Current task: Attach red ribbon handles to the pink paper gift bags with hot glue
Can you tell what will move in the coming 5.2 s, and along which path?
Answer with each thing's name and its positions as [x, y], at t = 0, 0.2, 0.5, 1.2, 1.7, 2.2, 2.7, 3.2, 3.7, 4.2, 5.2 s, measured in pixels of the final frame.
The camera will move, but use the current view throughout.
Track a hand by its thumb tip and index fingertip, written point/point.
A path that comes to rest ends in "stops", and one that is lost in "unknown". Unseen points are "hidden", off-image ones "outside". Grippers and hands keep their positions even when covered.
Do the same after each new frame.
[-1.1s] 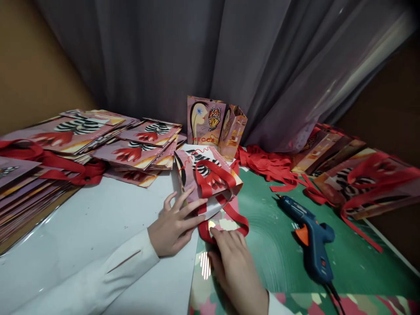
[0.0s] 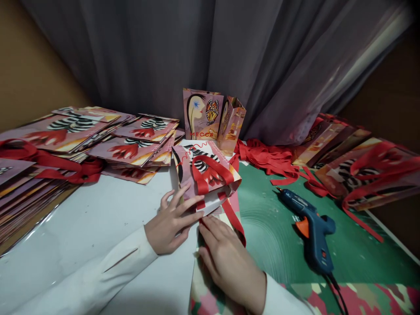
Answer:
blue hot glue gun: [312, 222] [312, 222] [312, 222] [312, 222] [312, 222] [312, 222] [312, 222] [312, 222] [312, 222] [312, 222] [386, 244]
left hand: [187, 225]/[205, 215] [186, 225]/[205, 216] [186, 225]/[205, 216] [185, 225]/[205, 216] [184, 221]/[206, 210] [184, 226]/[204, 213] [188, 224]/[201, 214] [191, 229]/[203, 218] [187, 233]/[204, 220] [184, 232]/[202, 220] [180, 234]/[203, 222]
right hand: [202, 250]/[196, 226] [198, 248]/[196, 220] [199, 246]/[196, 219] [230, 229]/[220, 212] [232, 213]/[221, 202] [227, 209]/[226, 212] [223, 209]/[223, 209] [226, 209]/[221, 208] [202, 268]/[200, 239] [200, 262]/[195, 236] [364, 272]/[339, 241]

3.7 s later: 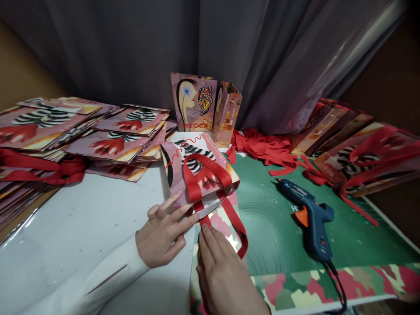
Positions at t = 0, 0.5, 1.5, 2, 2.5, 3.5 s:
blue hot glue gun: [310, 210] [310, 210] [395, 235] [246, 211] [226, 203] [226, 202]
left hand: [183, 230]/[200, 216] [180, 229]/[198, 216] [175, 231]/[200, 217] [173, 234]/[200, 219] [169, 238]/[194, 227] [168, 238]/[194, 226]
right hand: [200, 264]/[196, 235] [198, 259]/[191, 233] [369, 263]/[341, 231] [257, 216]/[247, 214] [240, 215]/[236, 212] [241, 216]/[237, 212]

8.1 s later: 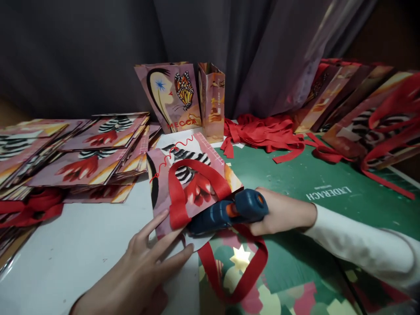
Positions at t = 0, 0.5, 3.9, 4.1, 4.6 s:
pink paper gift bag with red handles: [192, 180] [188, 181] [179, 186] [177, 188] [177, 190]
blue hot glue gun: [228, 212] [222, 214] [254, 208] [247, 212] [246, 212]
left hand: [149, 288]/[192, 250] [148, 280]/[190, 251] [187, 274]/[201, 249] [188, 278]/[206, 242] [187, 277]/[208, 240]
right hand: [253, 232]/[237, 226] [246, 234]/[241, 229] [285, 205]/[283, 209] [273, 202]/[273, 209] [272, 210]/[273, 213]

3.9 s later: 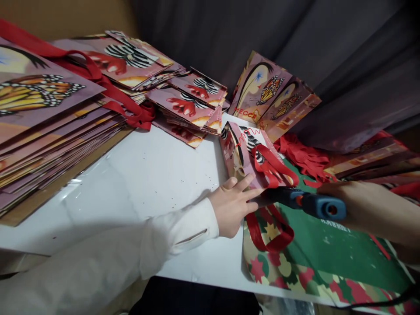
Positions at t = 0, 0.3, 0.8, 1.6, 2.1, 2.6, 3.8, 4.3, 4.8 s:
pink paper gift bag with red handles: [256, 158] [255, 159] [255, 160] [258, 159] [260, 159] [265, 159] [265, 159] [276, 162] [271, 163]
blue hot glue gun: [302, 200] [298, 200] [300, 199] [325, 213] [342, 214] [376, 233] [344, 227] stops
left hand: [242, 218]/[254, 207] [242, 220]/[261, 204] [241, 219]/[265, 204] [237, 216]/[252, 207] [238, 211]/[254, 204] [250, 201]/[255, 198] [256, 201]/[259, 201] [256, 200]/[266, 198] [254, 198]/[264, 172]
right hand: [329, 208]/[325, 210] [325, 202]/[320, 206] [323, 206]/[320, 208] [323, 236]/[312, 221] [339, 232]/[334, 230] [371, 244]/[354, 233] [287, 200]/[281, 201] outside [392, 234]/[374, 221]

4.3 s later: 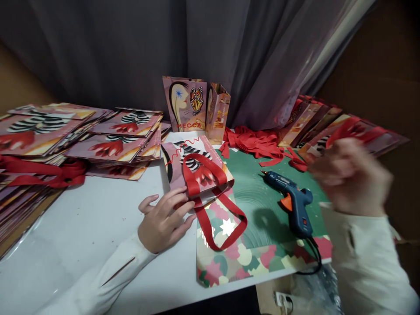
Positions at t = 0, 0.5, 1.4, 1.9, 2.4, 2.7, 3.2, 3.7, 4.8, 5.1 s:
left hand: [190, 210]/[194, 206] [195, 207]/[188, 182] [190, 199]/[184, 178] [190, 216]/[198, 202] [189, 216]/[195, 201] [188, 216]/[195, 202] [188, 216]/[195, 201] [195, 209]/[199, 197] [187, 205]/[193, 202] [188, 206]/[195, 194]
right hand: [333, 148]/[319, 164] [316, 187]/[306, 181] [225, 230]/[220, 211] [232, 209]/[216, 193] [225, 209]/[216, 198] [223, 212]/[215, 199] [227, 202]/[214, 194] [220, 197]/[212, 191] [224, 193]/[221, 193] [225, 196]/[217, 188]

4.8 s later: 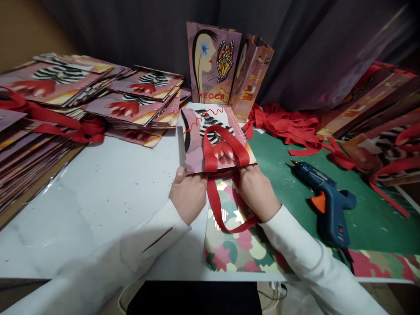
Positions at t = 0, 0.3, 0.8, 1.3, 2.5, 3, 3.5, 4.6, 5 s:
left hand: [198, 182]/[205, 180] [200, 183]/[209, 172] [219, 192]/[222, 181] [227, 179]/[230, 165] [208, 187]/[215, 173] [208, 182]/[212, 173] [202, 181]/[206, 175] [219, 185]/[225, 175] [220, 183]/[224, 173]
right hand: [240, 177]/[236, 176] [242, 180]/[234, 170] [250, 180]/[250, 184] [249, 179]/[244, 169] [242, 180]/[236, 172] [225, 178]/[220, 171] [224, 177]/[218, 168] [242, 182]/[237, 175] [242, 182]/[237, 177]

